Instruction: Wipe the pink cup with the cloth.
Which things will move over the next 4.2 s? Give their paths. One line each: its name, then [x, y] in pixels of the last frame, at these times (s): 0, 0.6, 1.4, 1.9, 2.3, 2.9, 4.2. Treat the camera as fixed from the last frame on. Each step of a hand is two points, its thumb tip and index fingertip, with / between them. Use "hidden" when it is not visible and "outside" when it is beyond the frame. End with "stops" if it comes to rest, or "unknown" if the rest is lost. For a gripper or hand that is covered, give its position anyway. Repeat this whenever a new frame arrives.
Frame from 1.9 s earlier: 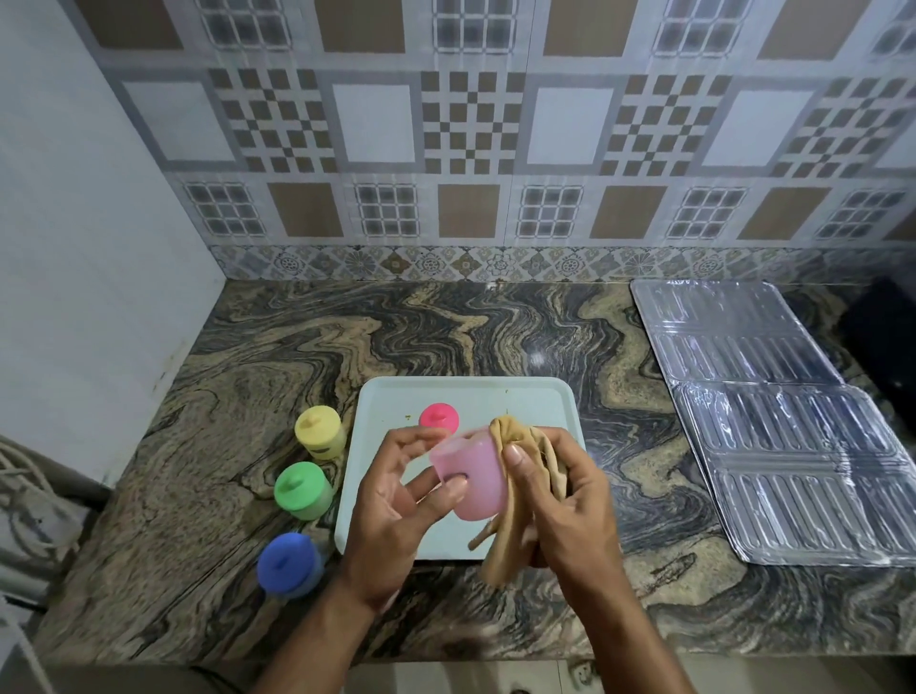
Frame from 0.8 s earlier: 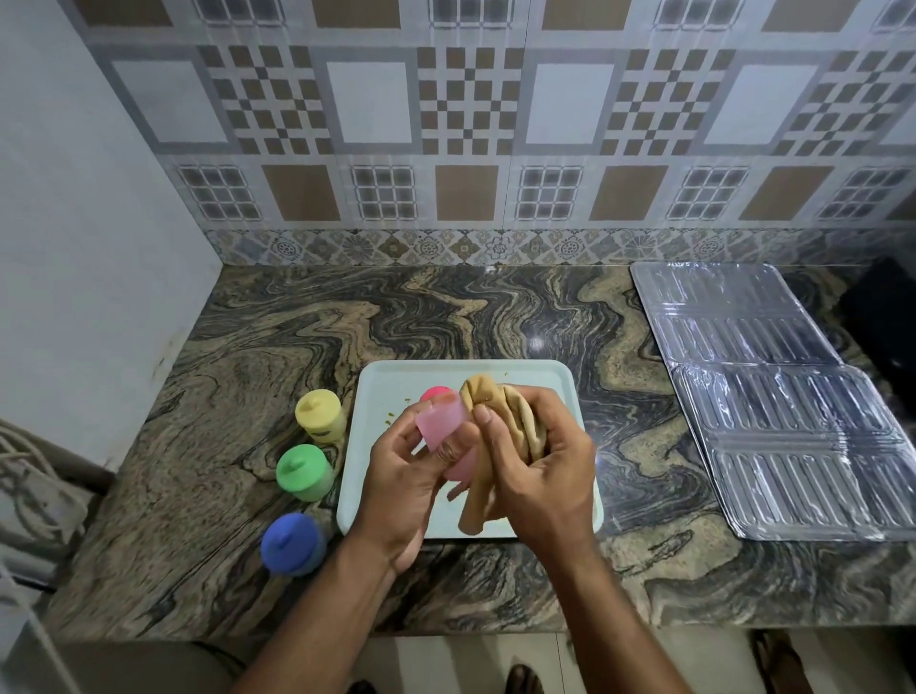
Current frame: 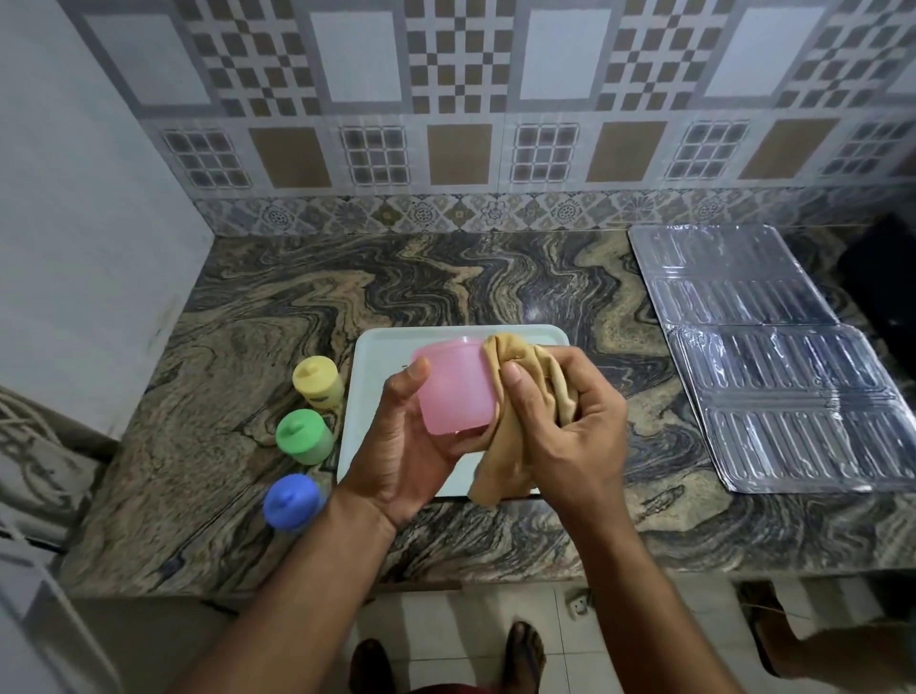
translucent pink cup: [457, 385] [464, 390] [468, 386] [466, 375] [490, 385] [499, 375] [536, 333]
tan cloth: [517, 408] [532, 417] [528, 402] [553, 397] [547, 386] [560, 396] [588, 380]
left hand: [443, 357]/[487, 350] [450, 365]/[475, 347] [469, 368]/[508, 346] [480, 366]/[471, 336] [511, 386]/[497, 342] [500, 350]/[533, 350] [491, 413]/[470, 360]
right hand: [511, 372]/[514, 371] [517, 385]/[540, 387] [508, 372]/[528, 372] [552, 353]/[566, 354] [544, 335]/[551, 341] [543, 353]/[560, 336] [582, 325]/[603, 311]

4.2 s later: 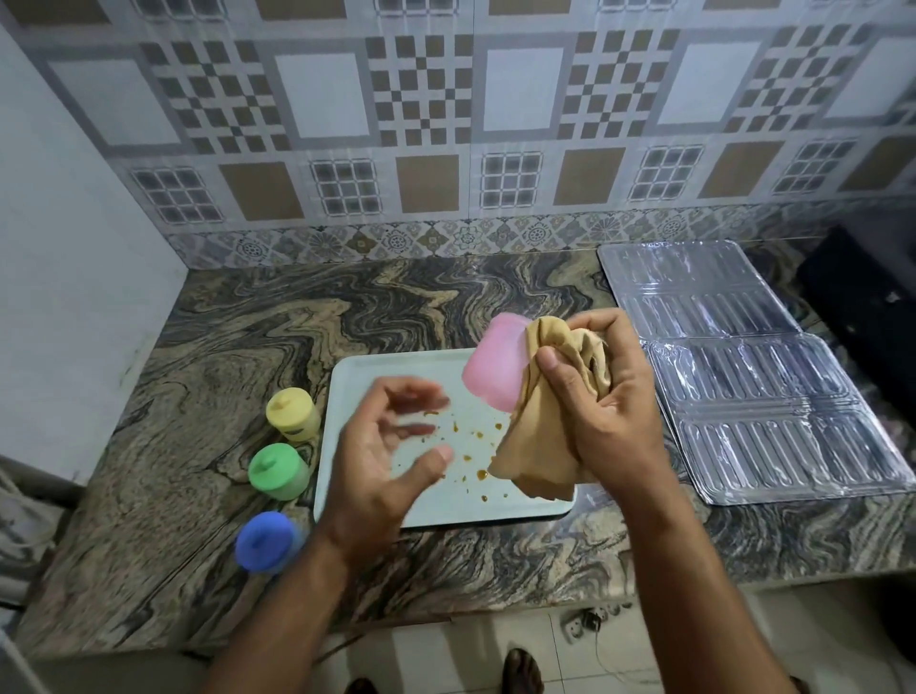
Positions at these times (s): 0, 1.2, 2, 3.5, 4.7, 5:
translucent pink cup: [498, 362] [457, 363] [447, 368] [436, 376] [320, 360] [300, 355]
tan cloth: [550, 406] [526, 423] [525, 413] [497, 421] [494, 449] [484, 446]
left hand: [456, 444]/[436, 390] [487, 415]/[438, 319] [478, 425]/[413, 331] [448, 385]/[496, 376] [349, 380]/[309, 339] [319, 371]/[287, 343]
right hand: [541, 352]/[561, 338] [521, 375]/[537, 364] [527, 360]/[532, 352] [489, 369]/[510, 361] [484, 402]/[498, 397] [478, 403]/[493, 398]

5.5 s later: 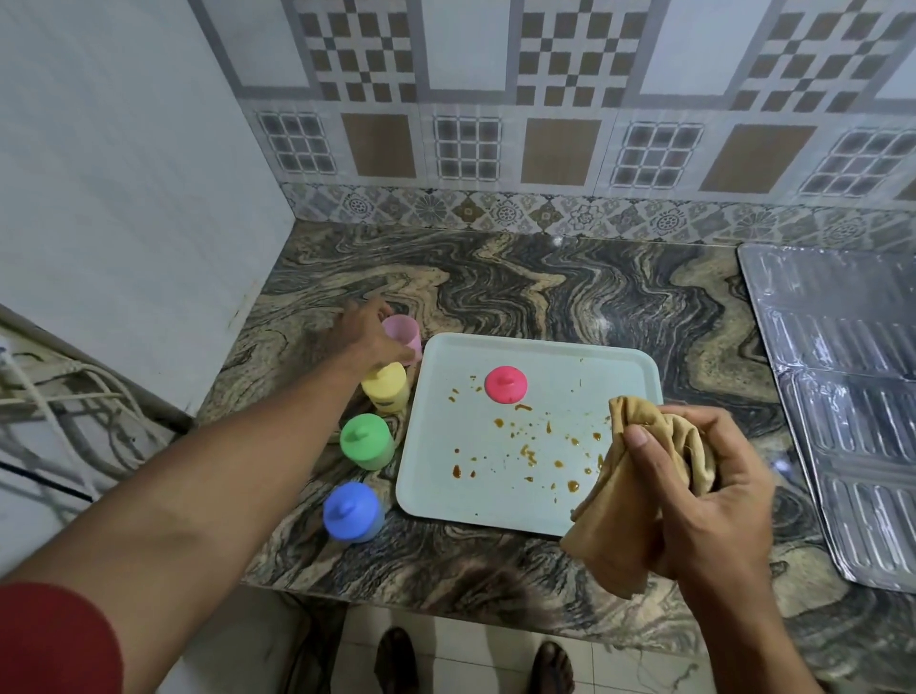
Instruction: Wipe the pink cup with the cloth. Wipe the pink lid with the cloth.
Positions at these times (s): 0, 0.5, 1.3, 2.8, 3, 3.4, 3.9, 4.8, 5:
pink lid with knob: [505, 384] [505, 384] [569, 388] [638, 463] [646, 484] [642, 443] [644, 439] [629, 437] [630, 438]
tan cloth: [634, 484] [648, 495] [687, 485] [701, 494] [704, 500] [684, 493] [703, 507] [745, 502] [687, 507]
left hand: [418, 359]/[389, 317] [489, 367]/[490, 360] [566, 386]/[562, 376] [632, 466]/[637, 470] [635, 471]/[661, 490] [689, 518]/[666, 438] [667, 460]/[658, 442] [617, 452]/[632, 441] [629, 447]/[644, 424]
right hand: [636, 438]/[650, 428] [652, 446]/[665, 439] [683, 428]/[705, 426] [681, 440]/[711, 422] [677, 427]/[698, 415] [709, 417]/[733, 423] [718, 448]/[746, 444] [754, 404]/[769, 405] [697, 429]/[719, 421]

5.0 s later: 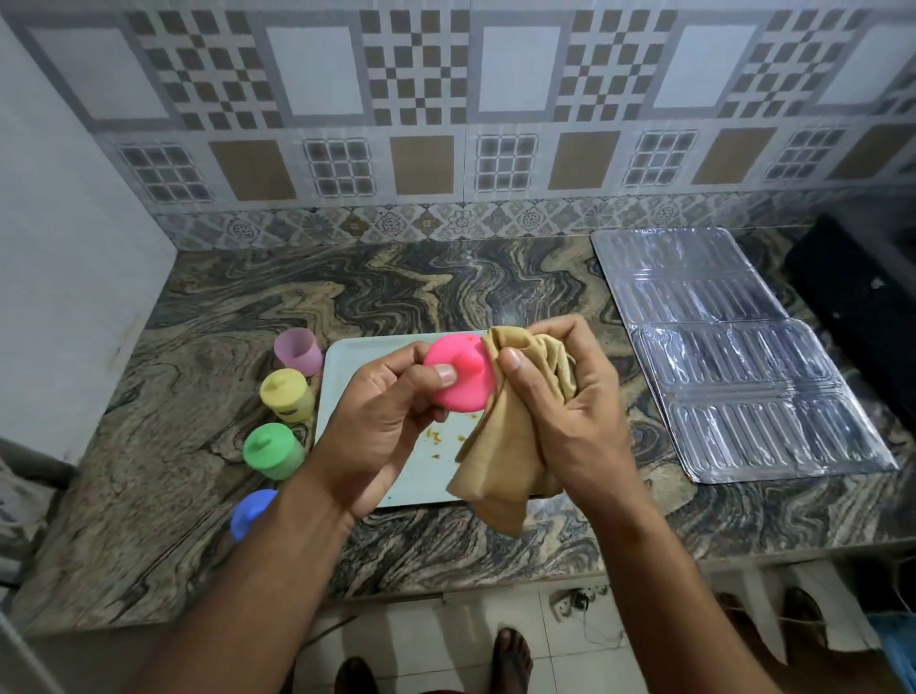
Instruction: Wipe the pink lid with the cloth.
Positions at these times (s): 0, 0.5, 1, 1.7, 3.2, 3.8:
pink lid with knob: [461, 372] [464, 359] [453, 391] [461, 372] [462, 364] [480, 358]
tan cloth: [511, 418] [508, 404] [528, 390] [512, 409] [538, 411] [528, 419]
left hand: [457, 377]/[471, 360] [468, 379]/[464, 344] [439, 402]/[448, 373] [456, 372]/[462, 347] [443, 360]/[456, 352] [476, 377]/[461, 348]
right hand: [509, 356]/[524, 347] [509, 366]/[510, 343] [521, 329]/[533, 324] [505, 365]/[513, 343] [520, 354]/[535, 340] [518, 346]/[527, 336]

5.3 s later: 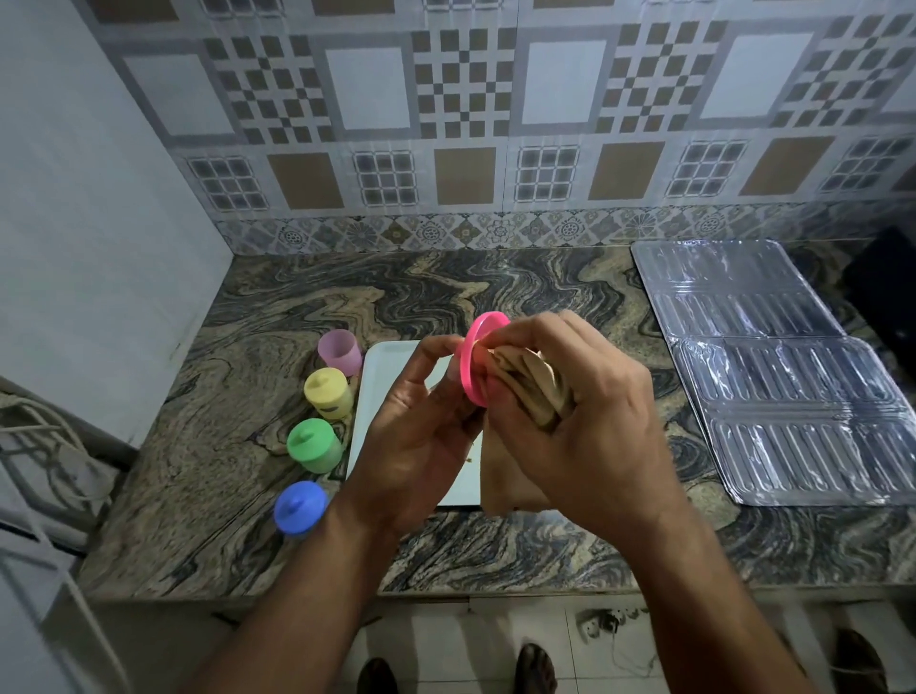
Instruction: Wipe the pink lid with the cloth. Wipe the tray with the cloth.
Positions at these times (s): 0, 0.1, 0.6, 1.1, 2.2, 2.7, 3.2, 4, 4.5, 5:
pink lid with knob: [484, 358] [487, 361] [510, 373] [525, 383] [496, 377] [488, 383] [493, 400] [343, 336] stops
tan cloth: [521, 403] [524, 401] [535, 449] [549, 463] [559, 449] [528, 448] [574, 447] [490, 428] [452, 412] [448, 417]
left hand: [477, 373]/[479, 344] [482, 375]/[483, 346] [496, 372]/[498, 354] [504, 380]/[502, 361] [490, 391]/[494, 365] [484, 400]/[499, 385] [484, 417]/[488, 377] [333, 335]/[328, 336] [333, 341]/[327, 336] [336, 342]/[330, 335]
right hand: [486, 374]/[496, 352] [486, 378]/[496, 362] [498, 371]/[520, 377] [528, 384]/[521, 388] [528, 385]/[541, 383] [500, 398]/[499, 382] [537, 411]/[540, 401] [481, 379]/[481, 376] [443, 371]/[444, 371] [437, 372]/[444, 372]

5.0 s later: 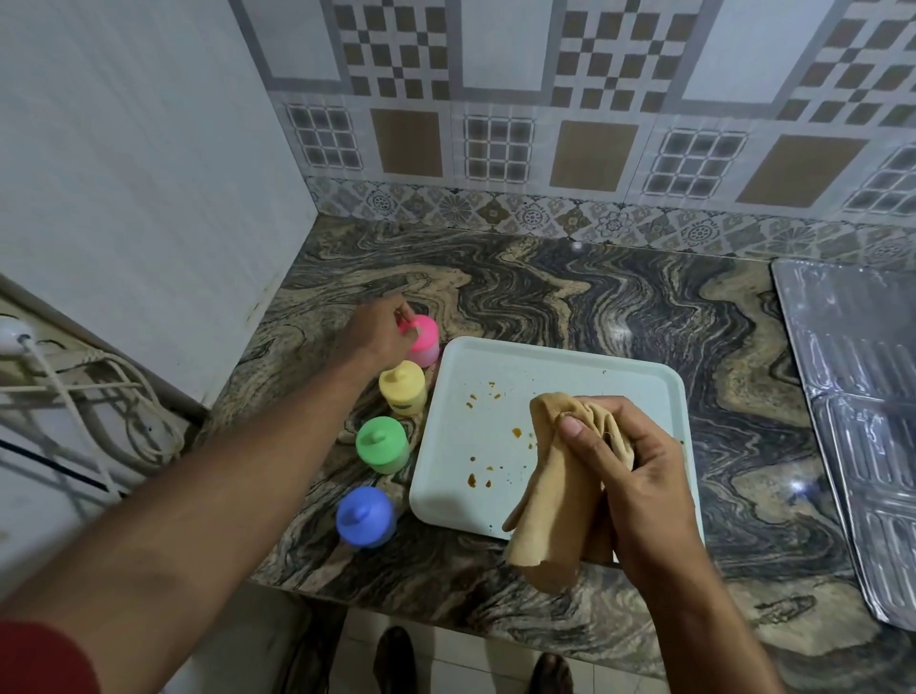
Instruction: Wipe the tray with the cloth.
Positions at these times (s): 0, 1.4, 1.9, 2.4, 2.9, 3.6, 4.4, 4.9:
tan cloth: [564, 481] [478, 509] [491, 486] [461, 449] [484, 371] [554, 381] [569, 377] [621, 386]
left hand: [417, 332]/[412, 324] [468, 545]/[456, 527] [461, 534]/[458, 523] [485, 534]/[478, 522] [483, 530]/[481, 522] [489, 543]/[487, 510] [550, 549]/[547, 542] [551, 548]/[548, 541]
right hand: [559, 422]/[564, 421] [469, 515]/[460, 487] [498, 490]/[476, 465] [464, 460]/[448, 448] [482, 372]/[464, 356] [542, 369]/[537, 359] [570, 384]/[556, 375] [621, 392]/[609, 375]

